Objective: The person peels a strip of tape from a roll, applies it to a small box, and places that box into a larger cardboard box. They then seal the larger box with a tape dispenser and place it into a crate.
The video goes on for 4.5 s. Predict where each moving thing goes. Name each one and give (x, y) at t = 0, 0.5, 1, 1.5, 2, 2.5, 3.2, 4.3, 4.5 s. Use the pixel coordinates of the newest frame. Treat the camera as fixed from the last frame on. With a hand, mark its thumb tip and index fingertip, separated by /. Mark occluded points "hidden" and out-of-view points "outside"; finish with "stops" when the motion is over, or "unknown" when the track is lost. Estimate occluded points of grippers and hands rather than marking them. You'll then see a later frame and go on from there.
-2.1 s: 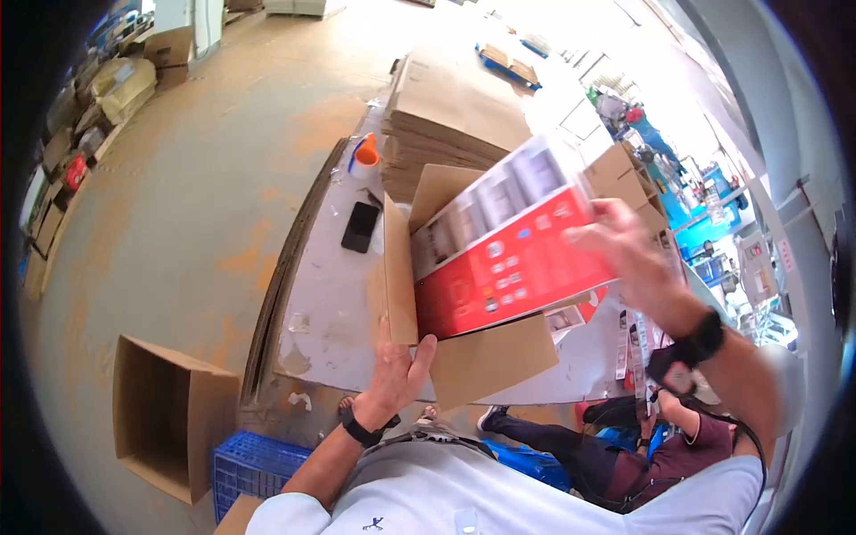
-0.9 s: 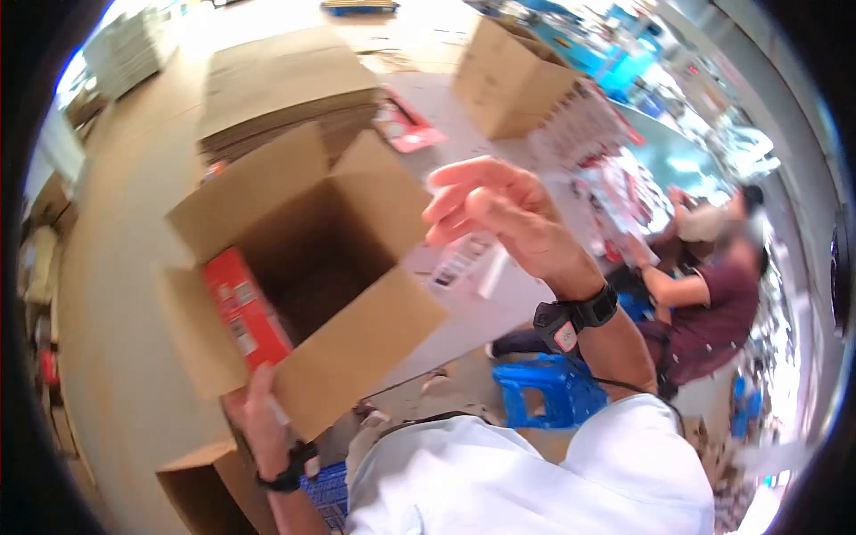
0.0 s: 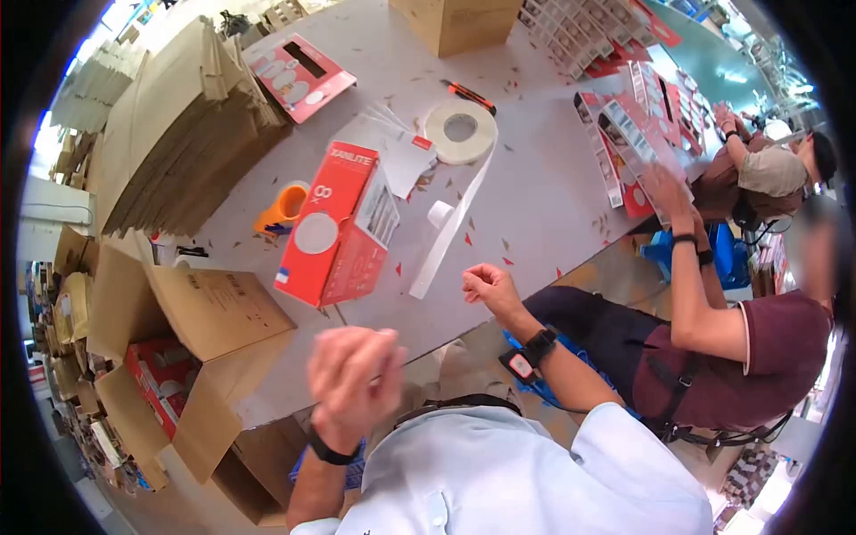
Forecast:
left hand: (398, 357)/(382, 331) (435, 296)/(429, 279) (471, 267)/(485, 279) (493, 281)/(504, 284) (501, 283)/(505, 281) (486, 273)/(487, 270) (471, 270)/(466, 266) (459, 265)/(461, 261) (461, 255)/(463, 247)
right hand: (465, 275)/(464, 277) (461, 283)/(459, 286) (491, 239)/(485, 249) (510, 238)/(511, 250) (503, 237)/(504, 249) (500, 256)/(496, 243) (480, 264)/(485, 257) (480, 212)/(481, 217) (484, 209)/(484, 213)

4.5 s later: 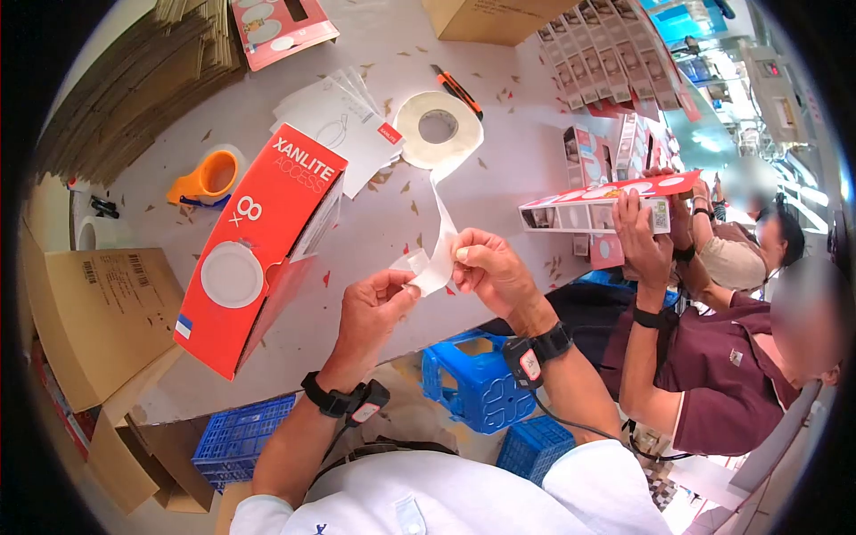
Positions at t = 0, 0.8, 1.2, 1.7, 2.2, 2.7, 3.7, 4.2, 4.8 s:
red Xanlite product box: (261, 247) (261, 247) (261, 247) (261, 247) (261, 247) (261, 247) (282, 225) (222, 342) (227, 349)
clear round sticker: hidden hidden hidden hidden hidden (413, 362) (372, 370) (248, 431) (234, 437)
left hand: (417, 296)/(420, 283) (412, 293)/(392, 250) (404, 295)/(391, 268) (395, 288)/(399, 291) (361, 310)/(355, 303) (391, 375)/(390, 366) (270, 308)/(223, 243) (222, 444)/(177, 418) (227, 453)/(206, 461)
right hand: (462, 248)/(460, 253) (453, 290)/(450, 293) (426, 262)/(420, 262) (423, 252)/(413, 252) (446, 301)/(443, 305) (432, 350)/(428, 354) (393, 373)/(388, 371) (254, 440)/(250, 436) (243, 437)/(237, 431)

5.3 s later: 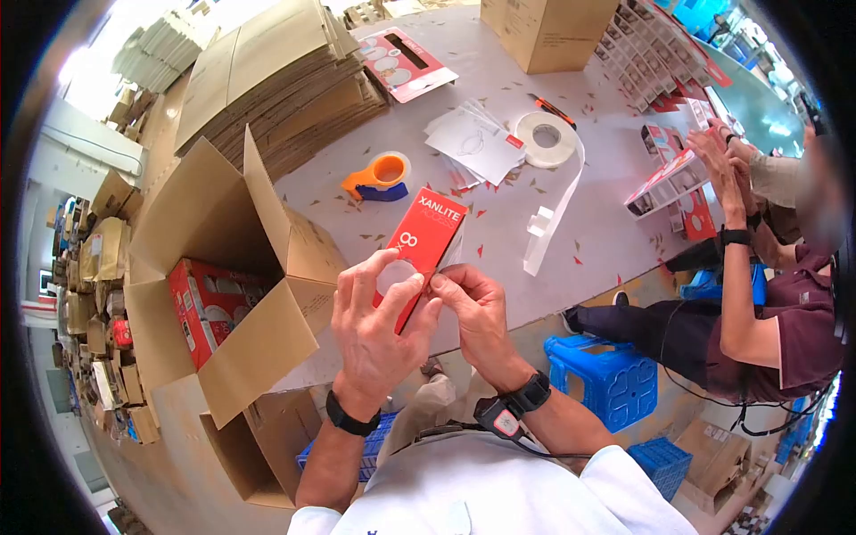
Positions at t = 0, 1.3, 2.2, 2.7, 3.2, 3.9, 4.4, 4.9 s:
red Xanlite product box: (420, 254) (422, 197) (138, 215) (145, 228) (205, 274) (221, 285) stops
left hand: (425, 299)/(418, 282) (176, 352)/(166, 240) (218, 407)/(190, 351) (224, 401)/(194, 356) (224, 395)/(199, 352) (223, 391)/(199, 349) (238, 419)/(217, 394) (396, 308)/(361, 281)
right hand: (439, 279)/(431, 280) (649, 211)/(609, 188) (70, 268)/(82, 128) (72, 246)/(83, 165) (165, 298)/(185, 238) (155, 371)/(128, 336) outside (520, 304)/(518, 302)

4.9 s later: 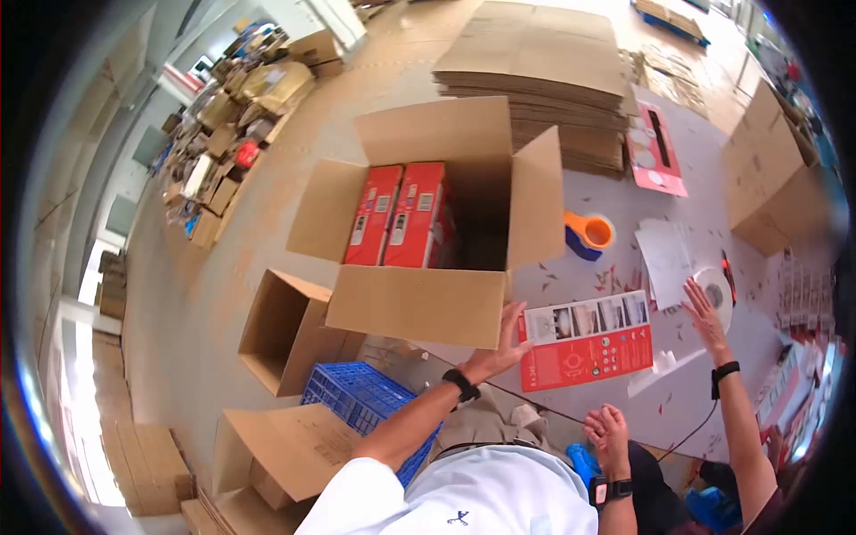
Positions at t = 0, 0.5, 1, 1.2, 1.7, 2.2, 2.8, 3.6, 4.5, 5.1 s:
red Xanlite product box: (586, 340) (605, 339) (615, 338) (612, 338) (598, 343) (600, 353) (626, 356) (627, 370) (604, 333) (580, 318)
left hand: (529, 343)/(522, 303) (533, 328)/(538, 309) (538, 338)/(544, 317) (535, 335)/(536, 315) (556, 329)/(565, 297) (613, 317)/(620, 288) (627, 299)/(636, 275) (614, 316)/(619, 296) (641, 312)/(637, 261) (617, 372)/(633, 336)
right hand: (606, 410)/(604, 406) (598, 382)/(597, 377) (633, 375)/(649, 378) (657, 339)/(671, 341) (651, 339)/(642, 346) (620, 364)/(610, 369) (626, 396)/(617, 389) (650, 415)/(667, 383) (599, 386)/(633, 355) (645, 405)/(641, 405)

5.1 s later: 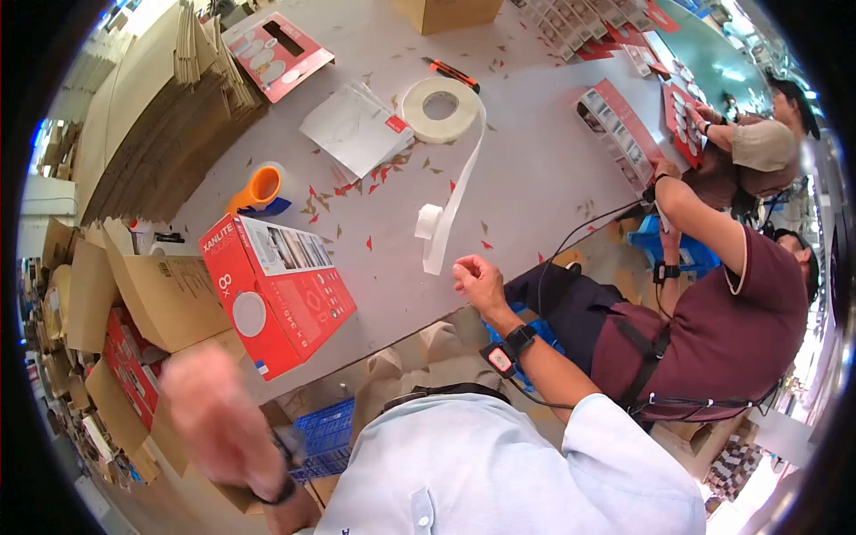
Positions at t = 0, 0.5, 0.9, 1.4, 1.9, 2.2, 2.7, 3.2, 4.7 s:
roll of sticker tape with white backing strip: (440, 108) (440, 109) (440, 106) (436, 112) (433, 113) (432, 114) stops
left hand: (256, 378)/(216, 350) (443, 270)/(422, 239) (448, 271)/(448, 272) (418, 282)/(421, 283) (431, 269)/(437, 268) (433, 268)/(440, 266) (432, 263)/(435, 259) (434, 262)/(429, 255) (437, 244)/(429, 218)
right hand: (455, 264)/(455, 265) (446, 241)/(450, 251) (456, 218)/(459, 236) (432, 226)/(433, 249) (443, 225)/(443, 237) (444, 227)/(446, 242) (443, 250)/(438, 240) (440, 248)/(437, 244) (454, 213)/(453, 214)

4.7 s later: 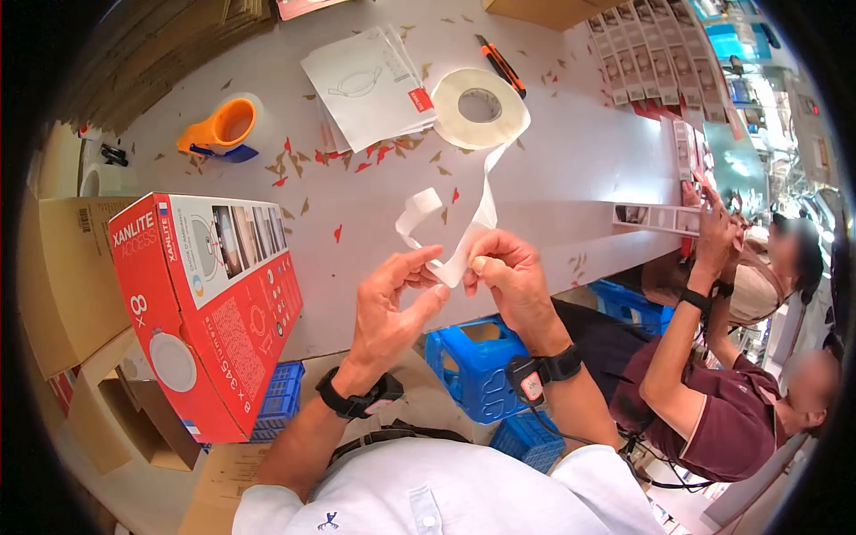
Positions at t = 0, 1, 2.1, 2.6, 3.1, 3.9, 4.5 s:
red Xanlite product box: (207, 314) (207, 314) (207, 314) (207, 314) (207, 314) (231, 293) (233, 290)
roll of sticker tape with white backing strip: (479, 108) (474, 111) (489, 143) stops
clear round sticker: hidden hidden (418, 437) (351, 525) (368, 424) (255, 383) (249, 374)
left hand: (440, 289)/(440, 251) (416, 289)/(418, 286) (393, 434)/(393, 426) (326, 515)/outside (236, 449)/(137, 449) (251, 411)/(196, 417) (254, 413)/(224, 403)
right hand: (476, 260)/(474, 261) (437, 258)/(437, 258) (441, 438)/(435, 440) (363, 517)/(360, 525) (387, 415)/(379, 414) (272, 382)/(267, 372) (260, 368)/(258, 360)

